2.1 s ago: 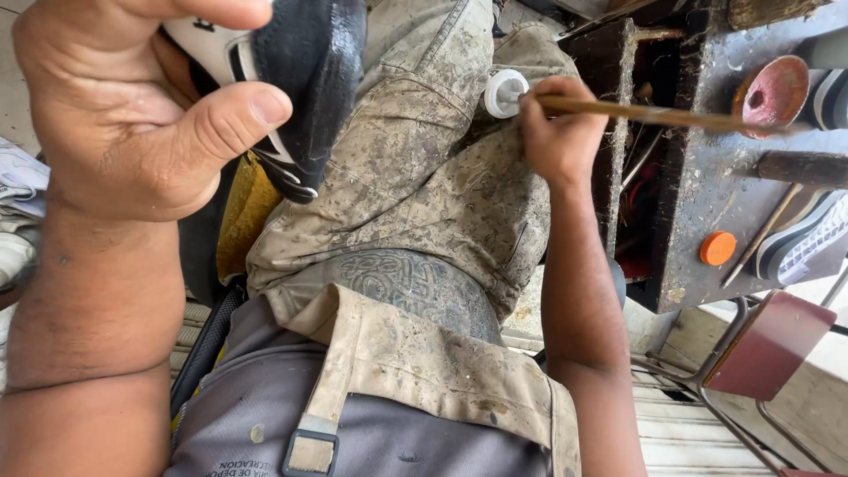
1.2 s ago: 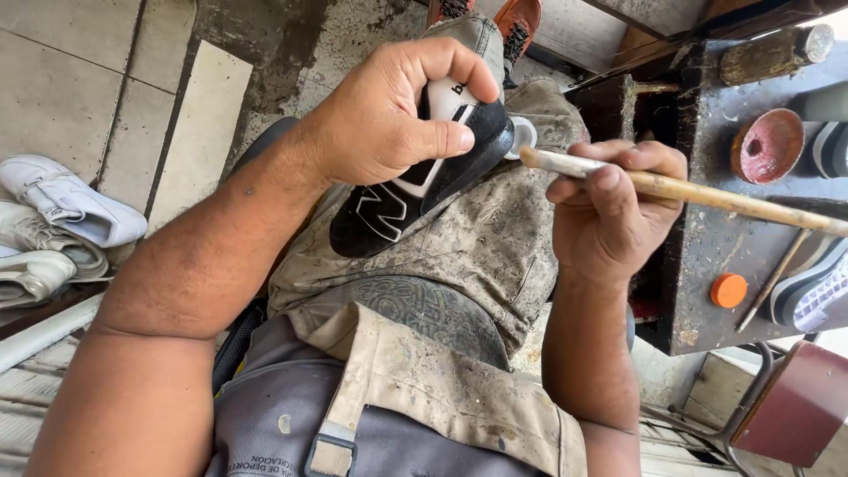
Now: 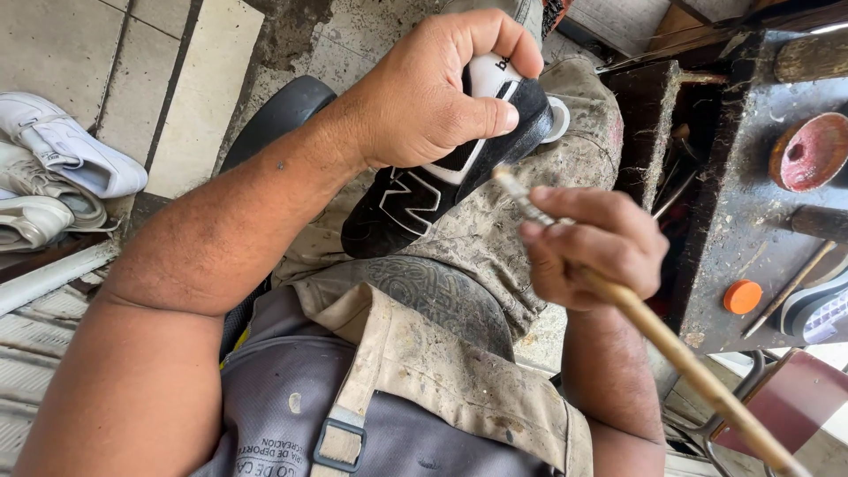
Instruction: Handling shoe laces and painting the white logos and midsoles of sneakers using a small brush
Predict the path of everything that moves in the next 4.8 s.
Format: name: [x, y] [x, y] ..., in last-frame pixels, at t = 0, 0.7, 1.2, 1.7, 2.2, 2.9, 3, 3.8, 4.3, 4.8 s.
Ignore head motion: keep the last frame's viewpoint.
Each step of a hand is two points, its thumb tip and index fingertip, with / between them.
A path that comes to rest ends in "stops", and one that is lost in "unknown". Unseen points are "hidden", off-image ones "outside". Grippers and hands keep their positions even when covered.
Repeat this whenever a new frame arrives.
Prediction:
black New Balance sneaker: [448, 166] [488, 194] [477, 195] [448, 191] [432, 157] [431, 146] stops
wooden-handled paintbrush: [643, 318] [756, 186] [753, 247] [697, 312] [699, 236] [708, 149] [703, 143] [650, 181] [640, 187] [639, 196]
left hand: [508, 118]/[530, 79] [495, 189]/[524, 146] [507, 180]/[538, 147] [502, 156]/[531, 121] [496, 102]/[501, 56] [463, 116]/[486, 67] stops
right hand: [533, 223]/[556, 238] [669, 164]/[704, 164] [651, 207]/[714, 215] [583, 230]/[638, 253] [568, 188]/[591, 206] [584, 129]/[599, 123] [599, 125]/[615, 126] [545, 139]/[557, 134] [529, 138]/[545, 140] [525, 147]/[531, 151]

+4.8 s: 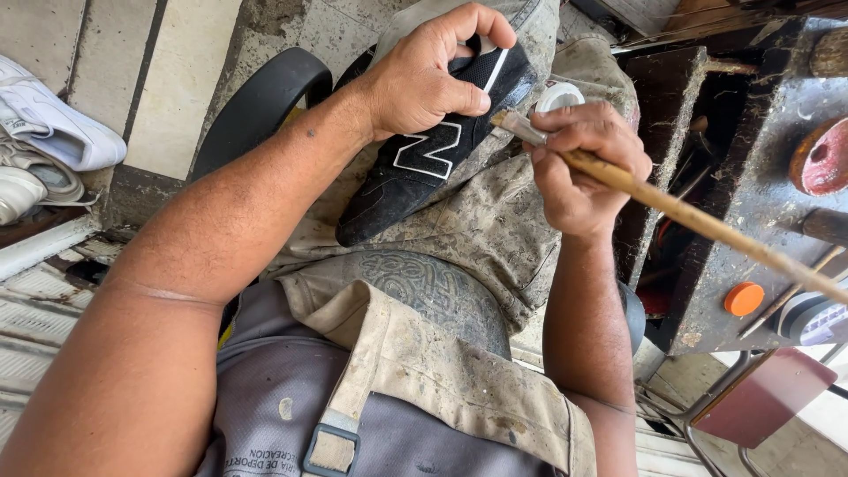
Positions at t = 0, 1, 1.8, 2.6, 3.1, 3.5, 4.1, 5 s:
black New Balance sneaker: [433, 140] [434, 142] [454, 137] [522, 182] [520, 178] [541, 198] [549, 192] [516, 195]
wooden-handled paintbrush: [666, 204] [684, 146] [682, 278] [846, 313] [825, 305] outside outside [803, 412]
left hand: [477, 107]/[507, 51] [476, 107]/[504, 52] [479, 105]/[505, 36] [539, 174]/[570, 83] [535, 172]/[572, 80] [512, 224]/[552, 149] [483, 238]/[529, 201] [492, 220]/[563, 174]
right hand: [542, 141]/[548, 147] [562, 107]/[586, 108] [556, 157]/[562, 173] [710, 214]/[748, 240] [678, 215]/[736, 234] [805, 193]/[837, 211] [796, 240]/[842, 243] [664, 290]/[699, 318]

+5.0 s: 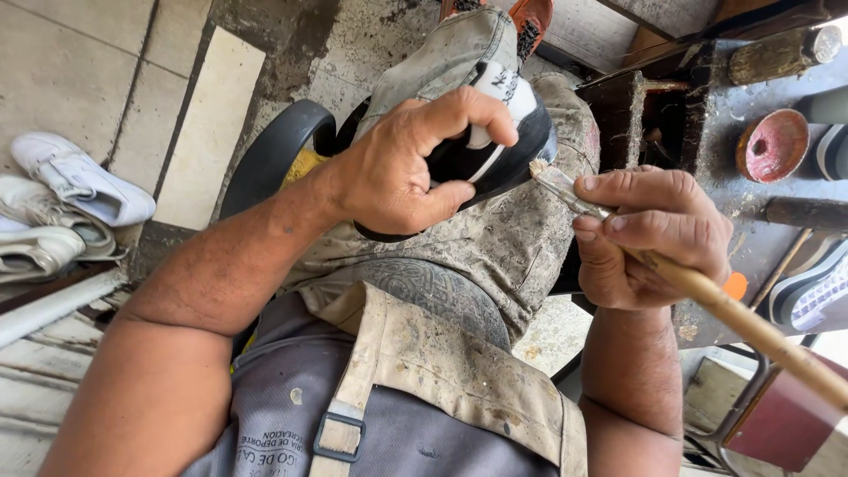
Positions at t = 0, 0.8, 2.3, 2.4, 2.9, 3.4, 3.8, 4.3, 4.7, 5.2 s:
black New Balance sneaker: [474, 162] [435, 176] [456, 178] [455, 174] [458, 176] [448, 172] [424, 162] [398, 160] [404, 191] [428, 191]
wooden-handled paintbrush: [696, 285] [651, 282] [728, 170] [717, 176] [713, 98] [652, 132] [675, 167] [661, 133] [663, 143] [614, 195]
left hand: [461, 187]/[502, 138] [454, 155]/[476, 86] [450, 148]/[476, 87] [451, 144]/[473, 79] [473, 154]/[496, 94] [468, 142]/[487, 85] [410, 134]/[436, 67] [375, 116]/[390, 65] [388, 153]/[392, 87] [420, 165]/[432, 89]
right hand: [588, 215]/[617, 234] [556, 199]/[583, 213] [638, 132]/[662, 138] [584, 164]/[614, 159] [608, 98]/[635, 96] [529, 163]/[546, 162] [579, 137]/[595, 144] [533, 135]/[540, 129] [573, 130]/[591, 145] [517, 191]/[542, 172]

